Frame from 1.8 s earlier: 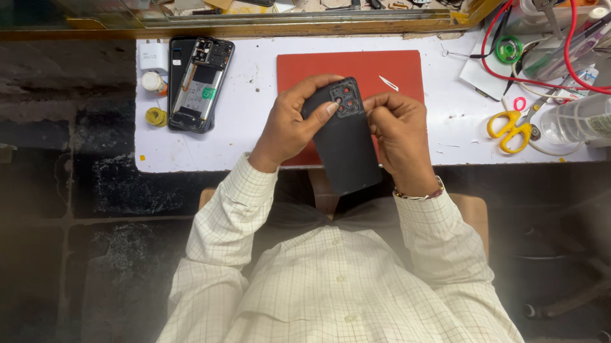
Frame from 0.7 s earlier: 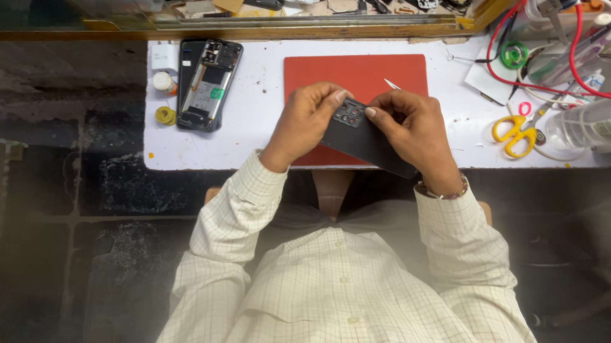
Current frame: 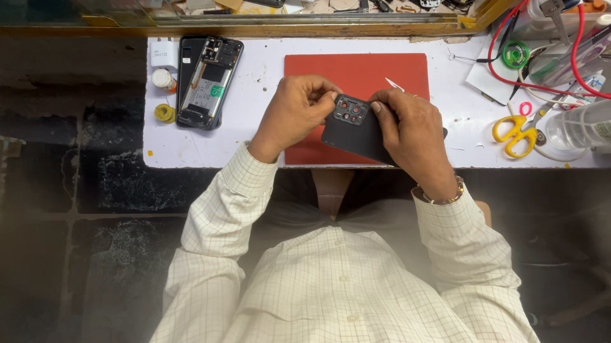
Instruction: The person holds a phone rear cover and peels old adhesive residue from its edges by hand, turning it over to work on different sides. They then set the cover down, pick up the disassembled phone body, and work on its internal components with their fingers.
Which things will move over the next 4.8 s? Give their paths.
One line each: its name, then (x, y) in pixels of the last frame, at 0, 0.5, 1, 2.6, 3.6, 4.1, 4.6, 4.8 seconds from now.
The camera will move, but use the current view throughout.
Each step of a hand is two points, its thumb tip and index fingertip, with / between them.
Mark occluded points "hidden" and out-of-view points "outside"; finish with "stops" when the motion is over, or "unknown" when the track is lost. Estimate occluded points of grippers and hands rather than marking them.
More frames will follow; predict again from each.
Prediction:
black phone rear cover: (377, 132) (381, 130) (384, 132) (314, 122) stops
left hand: (334, 94)/(340, 96) (335, 99)/(338, 100) (336, 103)/(327, 103) (276, 64)/(276, 53) unknown
right hand: (375, 104)/(376, 104) (377, 101)/(379, 101) (373, 107)/(376, 106) (392, 97)/(399, 90) (452, 200)/(460, 184) (429, 195)/(436, 181) (448, 184)/(459, 170) (529, 172)/(555, 155)

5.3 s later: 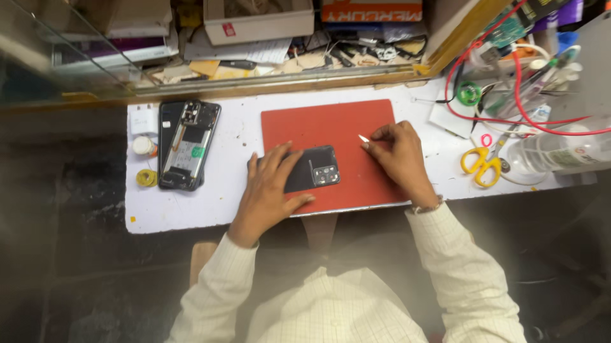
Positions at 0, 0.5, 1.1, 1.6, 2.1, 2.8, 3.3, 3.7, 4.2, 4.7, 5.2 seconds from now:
small silver scalpel blade: (365, 139) (358, 154) (348, 175) (347, 175) (346, 179) (349, 179) (352, 171) (343, 178) (347, 180) (361, 166) (372, 153)
left hand: (308, 200)/(295, 157) (324, 199)/(322, 152) (318, 201)/(313, 172) (318, 201)/(314, 173) (317, 200)/(313, 172) (318, 197)/(312, 169) (329, 188)/(307, 160) (318, 191)/(300, 155) (319, 191)/(299, 155) (317, 190)/(299, 152) (317, 191)/(303, 158)
right hand: (368, 147)/(378, 141) (369, 153)/(372, 148) (358, 181)/(354, 174) (359, 182)/(351, 176) (358, 186)/(351, 179) (363, 182)/(358, 178) (358, 177)/(356, 173) (348, 186)/(346, 181) (351, 184)/(349, 180) (365, 170)/(364, 166) (375, 162)/(361, 146)

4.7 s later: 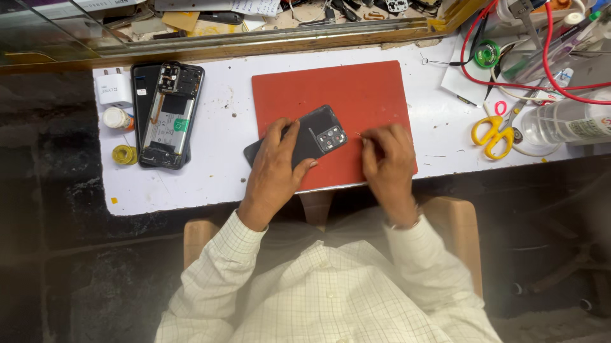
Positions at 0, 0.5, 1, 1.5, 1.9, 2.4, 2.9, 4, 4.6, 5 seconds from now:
small silver scalpel blade: (362, 137) (374, 122) hidden hidden hidden hidden hidden hidden hidden (373, 111)
right hand: (366, 141)/(364, 136) (376, 132)/(361, 114) (352, 129)/(332, 112) (357, 130)/(333, 113) (356, 127)/(332, 110) (350, 123)/(326, 105) (352, 123)/(326, 108) (349, 118)/(325, 106) (350, 120)/(327, 105) (368, 127)/(352, 114)

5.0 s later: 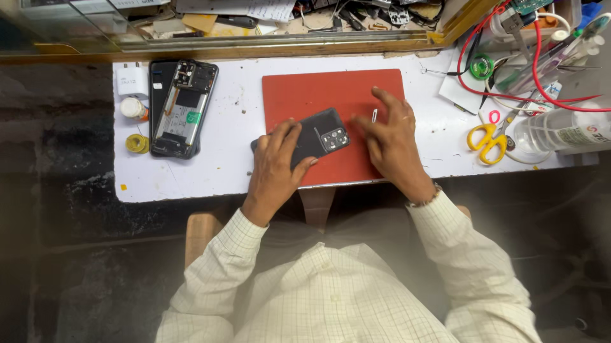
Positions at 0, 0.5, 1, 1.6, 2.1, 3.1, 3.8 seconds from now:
black phone rear cover: (302, 142) (297, 143) (287, 154) (247, 138) (238, 123) (229, 119) (229, 119)
left hand: (315, 160)/(296, 125) (315, 167)/(272, 126) (271, 140)/(270, 141) (232, 130)/(224, 121) (258, 135)/(228, 122) (220, 124)/(147, 86) (210, 111)/(149, 85)
right hand: (369, 133)/(354, 120) (334, 126)/(339, 117) (321, 115)/(321, 107) (386, 88)/(388, 82) (367, 122)/(380, 109) (380, 116)/(389, 111) (432, 100)/(437, 99)

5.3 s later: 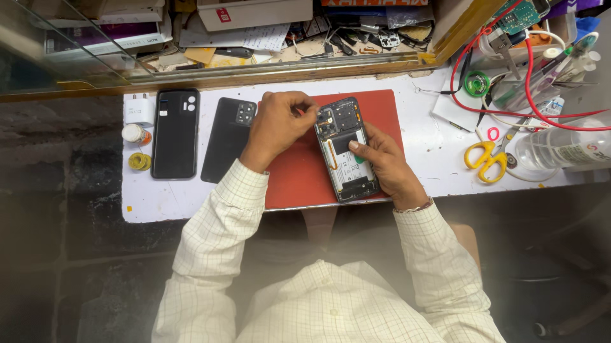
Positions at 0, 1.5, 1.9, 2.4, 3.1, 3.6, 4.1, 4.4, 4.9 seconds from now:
disassembled phone body: (346, 150) (327, 142) (328, 142) (325, 134) (325, 133) (324, 127) stops
left hand: (317, 107)/(315, 106) (279, 80)/(333, 76) (278, 82)/(334, 75) (274, 82)/(325, 65) (268, 88)/(324, 66) (271, 93)/(327, 69) stops
right hand: (349, 145)/(341, 127) (419, 188)/(427, 170) (428, 200)/(432, 197) (382, 136)/(382, 127) (326, 112)/(325, 101) (320, 110)/(319, 102) (314, 114)/(312, 106) (310, 121)/(309, 112) (314, 116)/(310, 109)

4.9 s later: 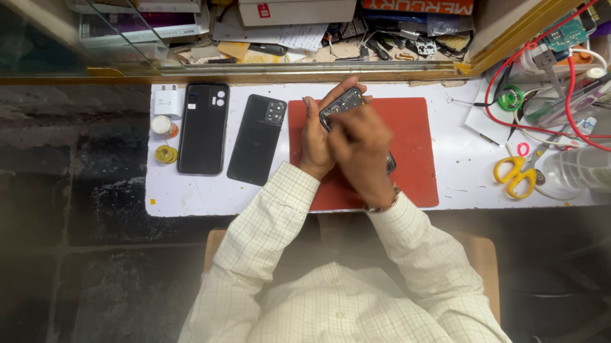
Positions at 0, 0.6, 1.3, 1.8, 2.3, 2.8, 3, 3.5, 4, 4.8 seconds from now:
disassembled phone body: (353, 131) (354, 143) (354, 143) (353, 145) (352, 145) (351, 144) (349, 146) stops
left hand: (299, 93)/(357, 74) (333, 101)/(355, 85) (338, 101)/(351, 102) (333, 107)/(348, 100) (329, 113)/(342, 108) (332, 109)/(346, 103) (321, 122)/(341, 99) (334, 105)/(318, 124) (347, 92)/(337, 95) (339, 95)/(340, 99)
right hand: (340, 119)/(338, 111) (387, 127)/(388, 124) (381, 134)/(383, 131) (381, 130)/(384, 128) (379, 134)/(382, 131) (379, 131)/(382, 127) (378, 132)/(381, 128) (377, 135)/(379, 131) (372, 136)/(374, 130) (369, 136)/(371, 132)

